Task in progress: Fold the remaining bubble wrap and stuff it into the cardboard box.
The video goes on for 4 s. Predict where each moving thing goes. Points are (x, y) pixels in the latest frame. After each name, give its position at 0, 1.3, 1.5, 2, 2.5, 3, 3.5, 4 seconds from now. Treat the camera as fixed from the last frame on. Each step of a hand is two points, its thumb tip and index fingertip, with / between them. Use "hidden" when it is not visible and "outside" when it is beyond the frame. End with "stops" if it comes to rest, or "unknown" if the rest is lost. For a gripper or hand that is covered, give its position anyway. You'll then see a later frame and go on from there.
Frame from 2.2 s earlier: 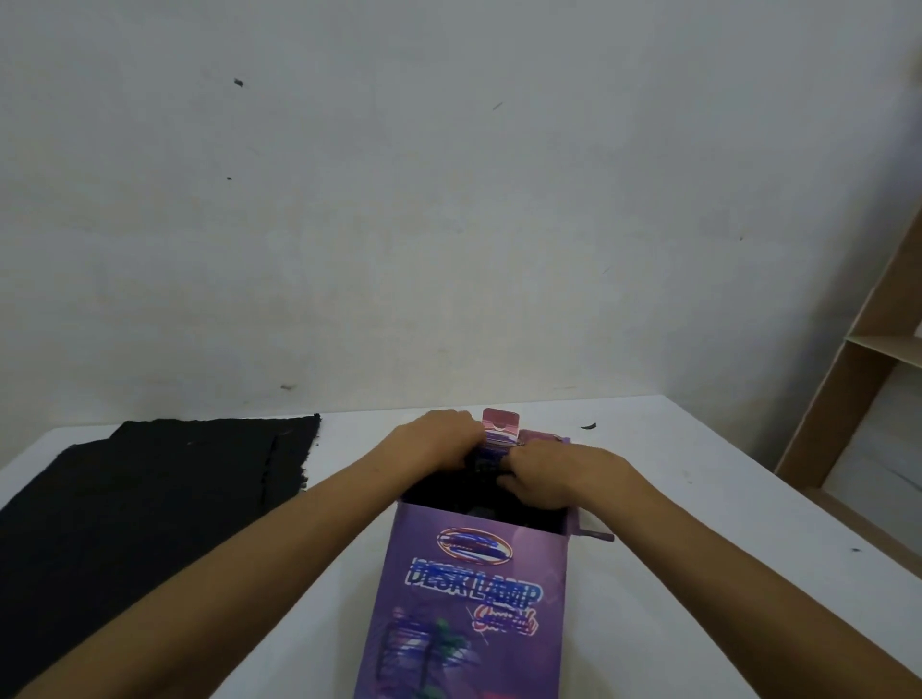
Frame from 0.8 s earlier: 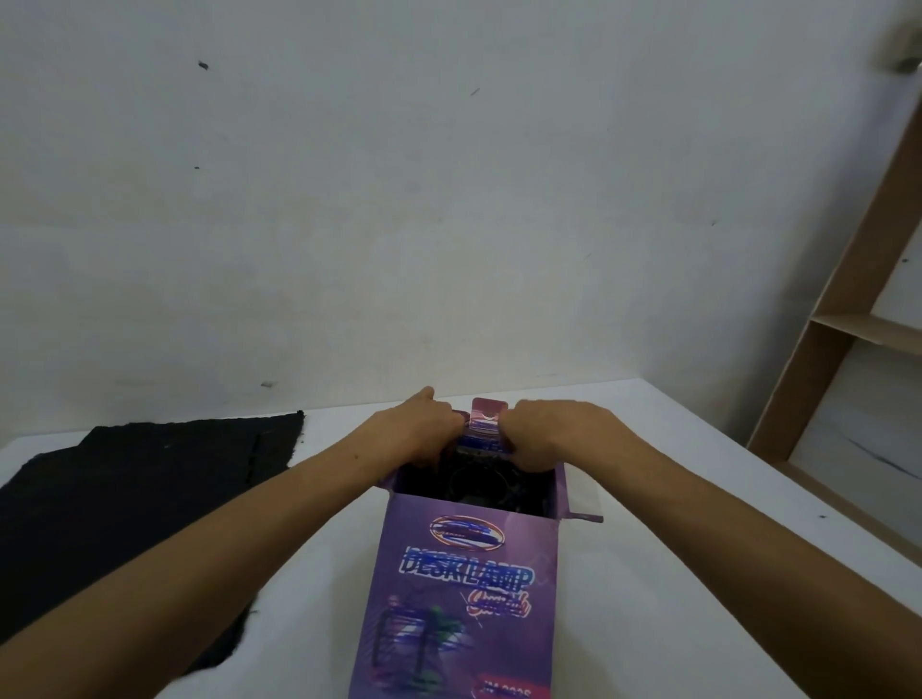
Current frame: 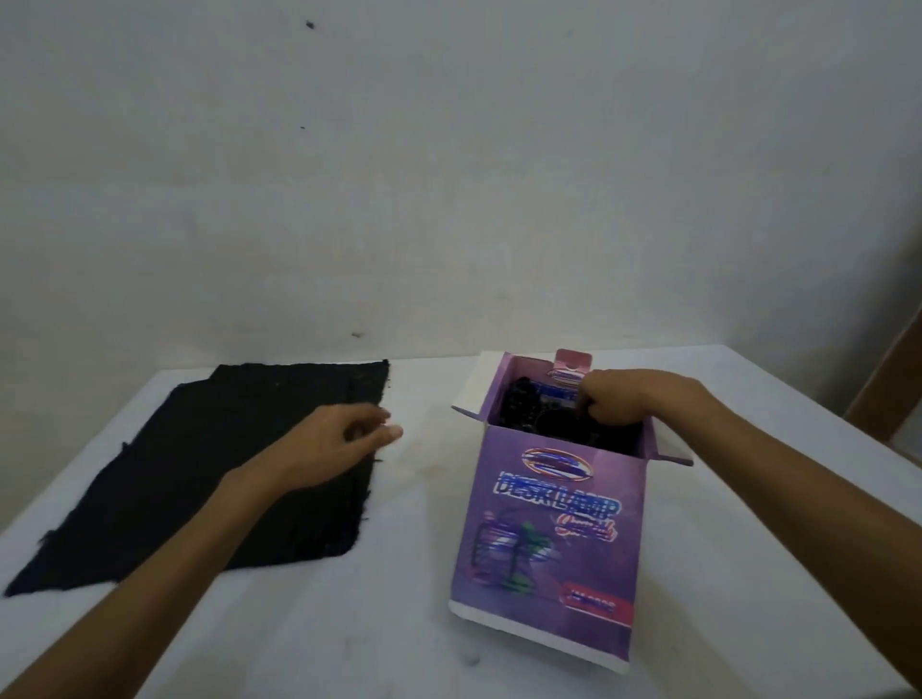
black bubble wrap sheet: (216, 461) (175, 415) (253, 473) (335, 379) (416, 303) (563, 331) (582, 405) (566, 401)
left hand: (400, 430)/(394, 420) (99, 305)/(116, 295) (202, 435)/(209, 386) (298, 380)/(298, 361) (395, 275)/(401, 246) (488, 324)/(530, 275) (590, 380)/(561, 406) (536, 394)/(521, 379)
right hand: (593, 411)/(590, 418) (281, 456)/(287, 447) (292, 430)/(291, 445) (348, 232)/(363, 242) (483, 280)/(472, 233) (632, 367)/(637, 343) (605, 395)/(629, 422) (581, 433)/(553, 444)

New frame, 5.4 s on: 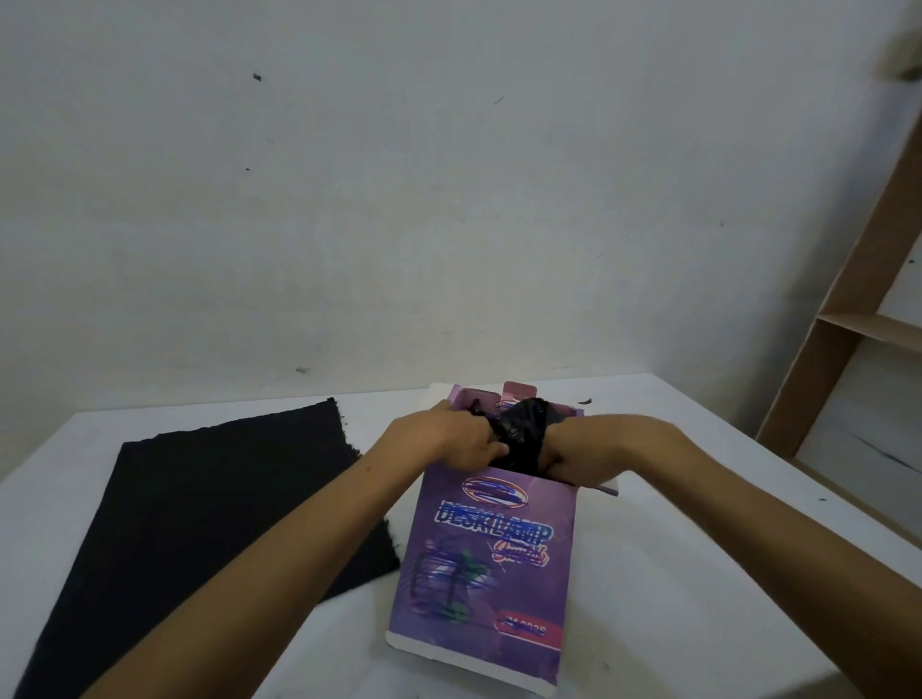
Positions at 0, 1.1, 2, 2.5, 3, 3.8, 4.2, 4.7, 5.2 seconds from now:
black bubble wrap sheet: (209, 526) (218, 539) (291, 502) (243, 581) (269, 584) (244, 580) (308, 498) (497, 389) (520, 427)
left hand: (506, 442)/(489, 452) (293, 606)/(301, 555) (237, 559)/(221, 489) (179, 533)/(147, 542) (296, 521)/(268, 513) (259, 516)/(251, 449) (236, 493)/(212, 482) (463, 350)/(451, 312) (518, 427)/(508, 383)
right hand: (553, 471)/(555, 485) (351, 480)/(348, 473) (343, 532)/(359, 521) (315, 565)/(306, 585) (290, 528)/(342, 449) (269, 534)/(262, 510) (356, 403)/(335, 393) (543, 331)/(558, 328) (538, 403)/(541, 372)

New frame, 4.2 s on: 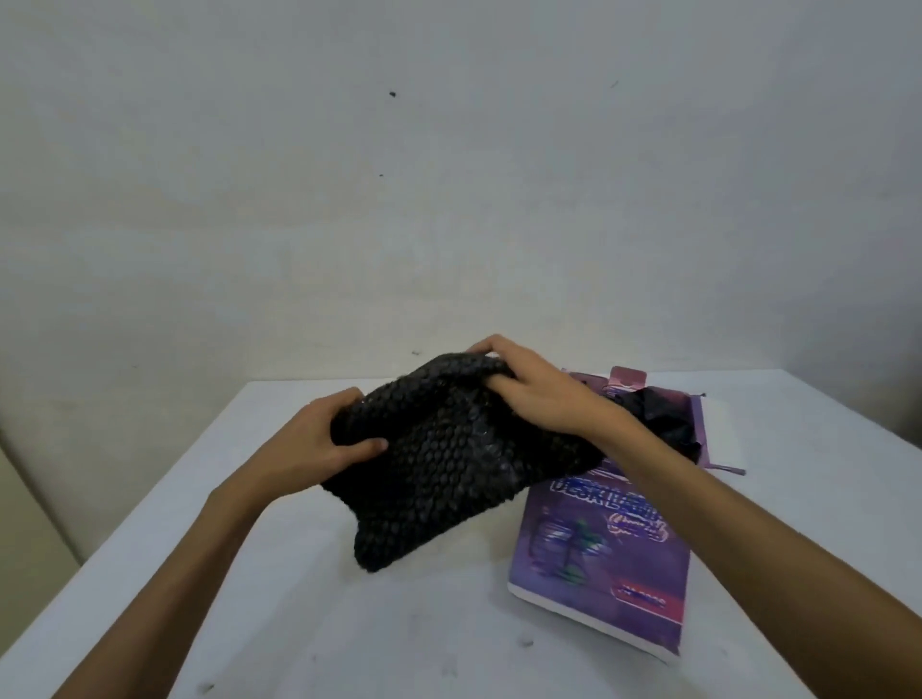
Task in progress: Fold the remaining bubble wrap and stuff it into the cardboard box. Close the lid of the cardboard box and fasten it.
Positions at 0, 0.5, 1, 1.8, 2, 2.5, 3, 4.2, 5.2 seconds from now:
cardboard box with purple printed lid: (612, 504) (612, 504) (612, 504) (612, 504) (612, 504) (612, 504) (612, 504) (612, 504) (630, 494)
black bubble wrap sheet: (447, 450) (622, 365) (639, 406) (650, 409) (643, 411) (616, 409) (647, 406) (605, 408) (639, 413)
left hand: (389, 441)/(370, 431) (585, 327)/(573, 293) (634, 408)/(622, 366) (615, 411)/(630, 413) (623, 421)/(622, 423) (584, 424)/(585, 413) (641, 402)/(652, 369) (575, 415)/(578, 407) (539, 421)/(568, 398)
right hand: (484, 373)/(466, 364) (666, 312)/(682, 309) (658, 384)/(660, 354) (650, 416)/(655, 367) (628, 405)/(613, 379) (614, 414)/(598, 401) (649, 432)/(677, 394) (577, 402)/(588, 371) (715, 410)/(717, 392)

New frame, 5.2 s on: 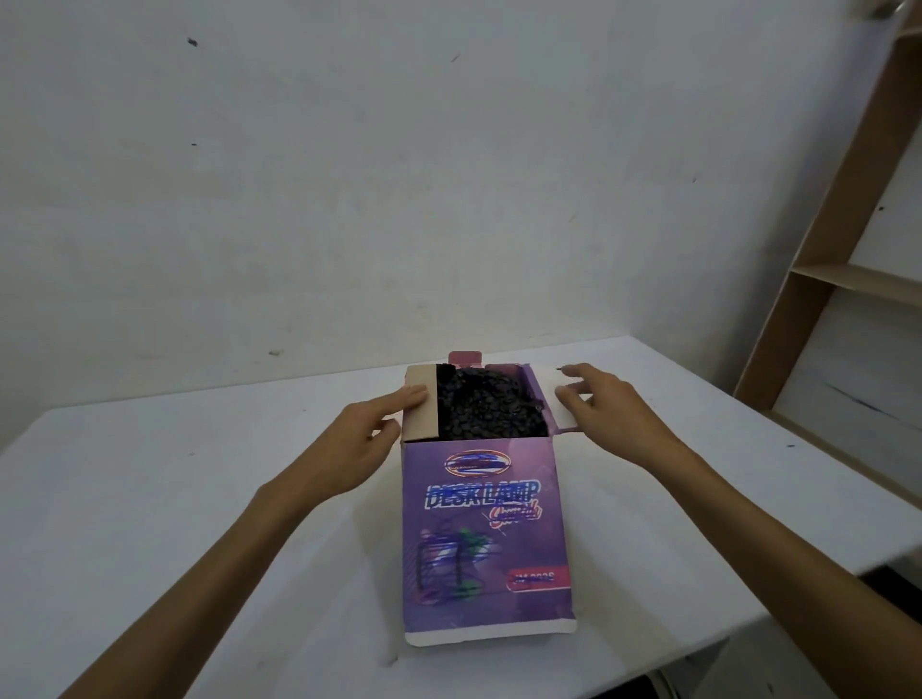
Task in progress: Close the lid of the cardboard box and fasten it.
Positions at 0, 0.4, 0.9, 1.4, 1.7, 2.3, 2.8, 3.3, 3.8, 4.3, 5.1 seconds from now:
cardboard box with purple printed lid: (483, 483) (479, 484) (476, 432) (471, 441) (411, 443) (377, 466) (342, 481) (328, 483) (324, 470) stops
left hand: (392, 419)/(422, 391) (402, 457)/(421, 405) (409, 423)/(429, 412) (410, 410)/(416, 380) (339, 395)/(364, 366) (416, 384)/(432, 384) (387, 396)/(394, 409) (366, 424)/(365, 374) (366, 426)/(368, 379) stops
right hand: (558, 387)/(561, 368) (560, 424)/(520, 401) (544, 424)/(529, 419) (526, 399)/(522, 363) (482, 438)/(494, 371) (470, 407)/(460, 408) (403, 406)/(400, 401) (395, 399)/(383, 399) (382, 409)/(379, 408) stops

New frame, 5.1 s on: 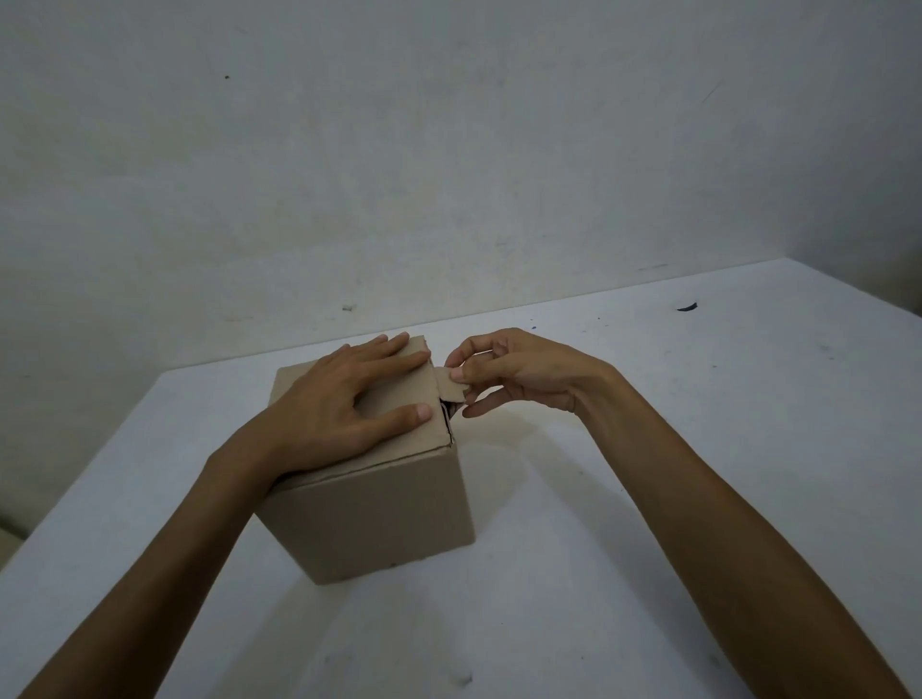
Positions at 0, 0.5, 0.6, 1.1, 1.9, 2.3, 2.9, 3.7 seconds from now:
cardboard box with purple printed lid: (367, 464) (363, 466) (363, 466) (369, 459) (372, 458) (371, 460) (366, 464) (298, 484)
left hand: (425, 408)/(430, 347) (428, 409)/(438, 353) (430, 411)/(440, 356) (429, 411)/(446, 362) (429, 411)/(441, 357) (428, 411)/(441, 356) (428, 452)/(435, 356) (290, 479)/(280, 404)
right hand: (454, 380)/(448, 376) (454, 380)/(445, 379) (455, 381)/(445, 378) (446, 378)/(443, 371) (455, 383)/(445, 378) (453, 383)/(443, 378) (452, 389)/(444, 374) (347, 453)/(386, 388)

